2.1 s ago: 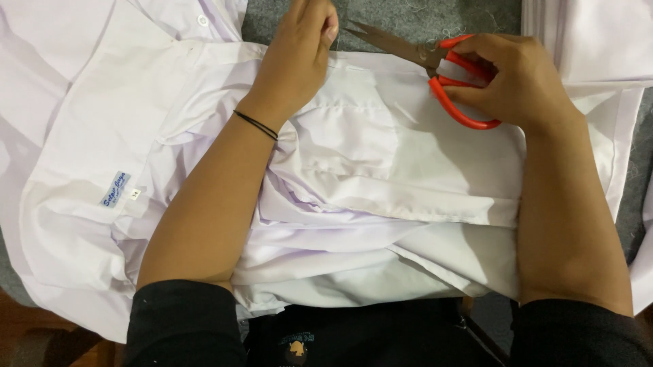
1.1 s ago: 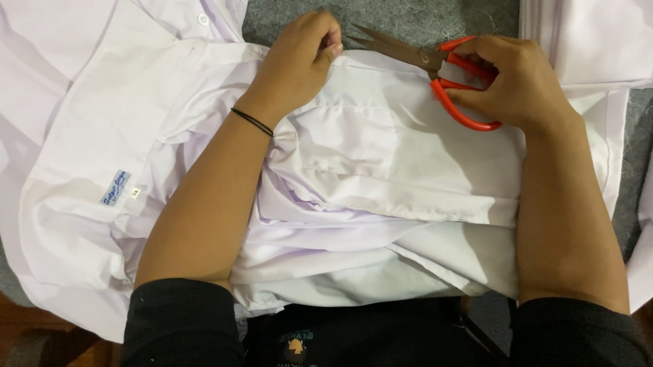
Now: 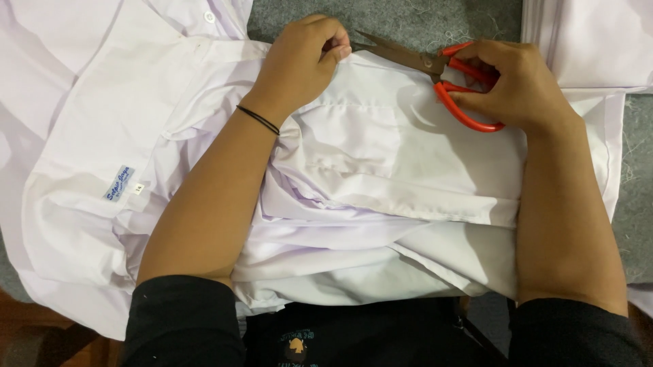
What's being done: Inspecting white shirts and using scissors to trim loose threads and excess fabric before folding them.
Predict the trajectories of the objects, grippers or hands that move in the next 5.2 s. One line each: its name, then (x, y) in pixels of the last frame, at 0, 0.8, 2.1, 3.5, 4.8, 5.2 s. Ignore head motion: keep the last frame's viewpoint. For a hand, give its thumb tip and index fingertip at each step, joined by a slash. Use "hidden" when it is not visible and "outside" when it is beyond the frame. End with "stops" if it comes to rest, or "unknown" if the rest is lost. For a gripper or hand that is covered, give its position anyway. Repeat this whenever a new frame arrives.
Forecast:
red-handled scissors: (442, 69) (430, 77) (415, 79) (428, 77) (415, 77) (426, 57)
left hand: (343, 48)/(340, 56) (325, 55)/(336, 47) (328, 46)/(329, 55) (326, 41)/(327, 45) (327, 40)/(327, 46) (325, 21)/(320, 35)
right hand: (450, 94)/(453, 62) (445, 101)/(446, 66) (427, 97)/(445, 80) (442, 99)/(441, 65) (426, 94)/(439, 71) (438, 84)/(448, 48)

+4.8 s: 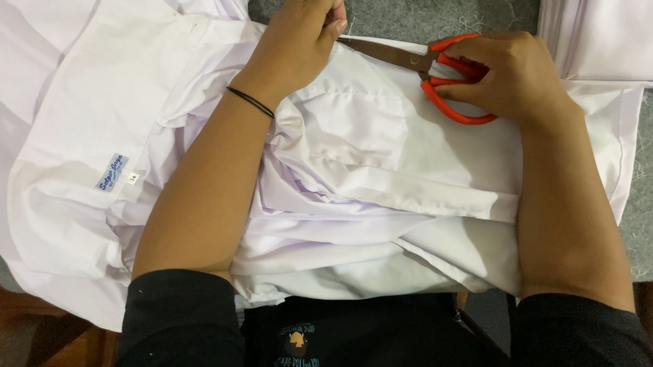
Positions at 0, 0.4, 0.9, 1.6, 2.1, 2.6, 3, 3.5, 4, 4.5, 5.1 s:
red-handled scissors: (428, 65) (442, 44) (453, 18) (469, 8) outside outside outside (459, 20) stops
white shirt with crest and flag patch: (331, 163) (326, 174) (326, 174) (335, 168) (328, 167) (323, 181) (324, 183) (332, 188) (379, 222) (398, 232) (379, 170)
left hand: (335, 24)/(336, 29) (335, 2)/(328, 17) (403, 117)/(409, 58) (256, 19)/outside (246, 21)/(258, 31) (209, 51)/(241, 60) (216, 48)/(247, 52) (236, 31)/(236, 21) (227, 95)/(186, 53) outside (204, 177)/(121, 100)
right hand: (437, 85)/(452, 60) (450, 74)/(464, 35) (456, 51)/(477, 10) (460, 45)/(488, 10) (489, 14)/outside (494, 14)/outside (467, 28)/outside (511, 91)/(522, 75) outside outside (640, 172)/outside

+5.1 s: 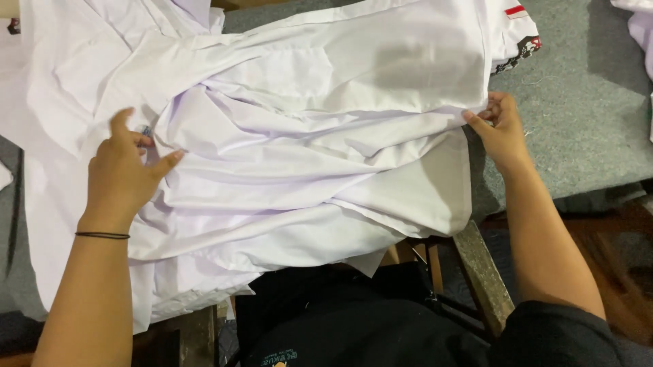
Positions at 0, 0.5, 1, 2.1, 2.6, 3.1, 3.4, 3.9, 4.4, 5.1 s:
white shirt with crest and flag patch: (301, 143) (299, 151) (294, 165) (291, 185) (303, 172) (304, 144) (290, 161) (291, 147) (287, 158) (287, 143)
left hand: (181, 154)/(129, 113) (154, 190)/(170, 162) (157, 177)/(111, 138) (59, 202)/(116, 196) (159, 96)/(156, 120) (125, 63)/(92, 93) (161, 130)/(129, 115) (94, 113)/(78, 112) (143, 139)/(107, 129) (130, 120)/(94, 75)
right hand: (469, 112)/(484, 99) (520, 95)/(529, 83) (490, 118)/(490, 108) (504, 127)/(490, 115) (480, 102)/(479, 103) (523, 17)/(525, 21) (459, 97)/(467, 117) (493, 39)/(503, 58) (439, 91)/(442, 91) (419, 60)/(433, 32)

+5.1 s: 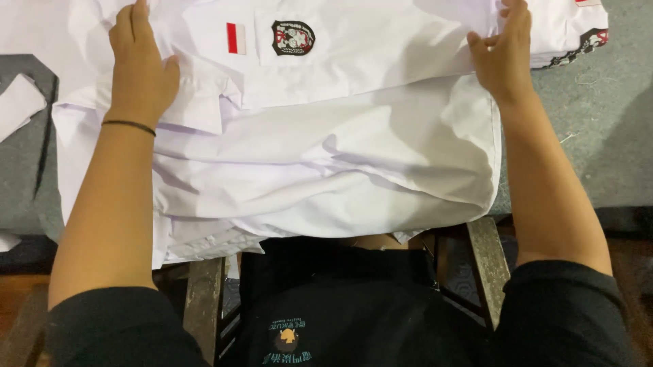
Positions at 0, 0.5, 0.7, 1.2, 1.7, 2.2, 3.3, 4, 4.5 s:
white shirt with crest and flag patch: (321, 107) (301, 134) (295, 136) (293, 147) (288, 154) (284, 150) (305, 108) (302, 132) (300, 136)
left hand: (169, 59)/(142, 5) (238, 234)/(245, 223) (244, 229)/(244, 227) (233, 248)/(230, 241) (97, 235)/(119, 210) (77, 189)/(74, 180) (141, 189)/(142, 188) (112, 206)/(122, 216) (165, 232)/(148, 251)
right hand: (474, 38)/(496, 9) (289, 251)/(287, 234) (274, 245)/(271, 230) (358, 242)/(354, 245) (407, 253)/(405, 252) (540, 192)/(549, 184) (510, 151)/(501, 155) (524, 162)/(522, 171) (497, 195)/(505, 206)

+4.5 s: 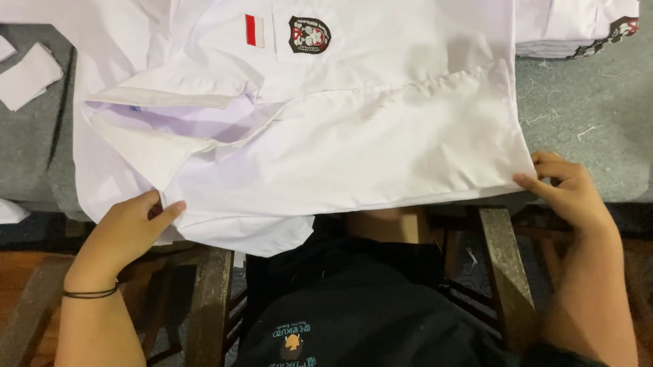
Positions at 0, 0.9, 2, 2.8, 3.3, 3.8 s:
white shirt with crest and flag patch: (321, 112) (333, 113) (326, 111) (311, 106) (307, 93) (299, 92)
left hand: (182, 203)/(164, 223) (150, 113)/(157, 108) (162, 108)/(178, 69) (259, 116)/(256, 116) (246, 110)/(247, 111) (231, 96)/(237, 108)
right hand: (516, 181)/(524, 192) (511, 111)/(517, 122) (541, 76)/(554, 77) (333, 99)/(329, 96) outside (395, 12)/(400, 4)

